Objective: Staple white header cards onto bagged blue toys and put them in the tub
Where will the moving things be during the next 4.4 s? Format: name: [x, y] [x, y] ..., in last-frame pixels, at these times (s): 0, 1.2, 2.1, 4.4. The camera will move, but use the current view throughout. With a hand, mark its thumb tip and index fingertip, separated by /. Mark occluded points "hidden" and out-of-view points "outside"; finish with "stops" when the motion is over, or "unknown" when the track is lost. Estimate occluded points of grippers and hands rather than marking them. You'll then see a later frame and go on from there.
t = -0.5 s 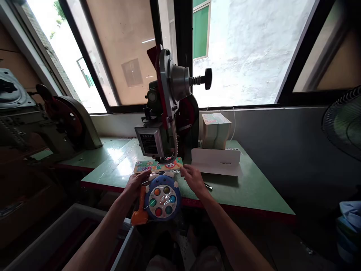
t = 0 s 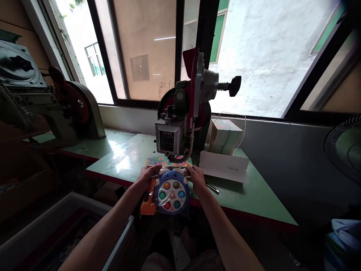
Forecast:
bagged blue toy with header card: [170, 191] [171, 191] [164, 191] [72, 265]
left hand: [163, 165]/[161, 167] [163, 165]/[161, 167] [154, 167]/[153, 168] outside
right hand: [187, 165]/[187, 170] [186, 167]/[187, 170] [182, 167]/[180, 172] [143, 256]/[143, 261]

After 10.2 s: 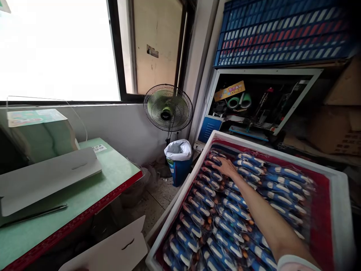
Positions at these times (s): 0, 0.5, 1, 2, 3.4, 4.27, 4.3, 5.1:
bagged blue toy with orange hammer: [217, 157] [217, 158] [214, 172] outside hidden hidden hidden hidden

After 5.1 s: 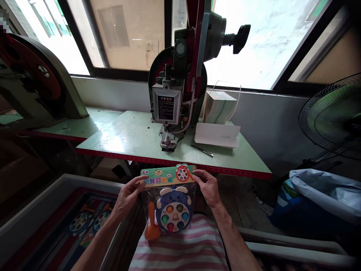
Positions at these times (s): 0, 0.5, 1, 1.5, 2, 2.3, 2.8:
bagged blue toy with orange hammer: [171, 211] [174, 203] [179, 170] [181, 166] [167, 164] stops
white header card with printed front: [169, 176] [171, 172] [181, 139] [182, 137] [168, 133] [167, 134] [163, 132]
left hand: [146, 183]/[149, 177] [149, 178]/[149, 175] [162, 138]/[159, 138] [163, 135]/[160, 134] [149, 133]/[144, 134] [148, 133]/[142, 134] [154, 136]/[155, 139]
right hand: [193, 176]/[193, 173] [198, 171]/[201, 170] [202, 141]/[205, 143] [202, 136]/[205, 138] [188, 133]/[191, 134] [187, 134]/[190, 135] [186, 134]/[184, 138]

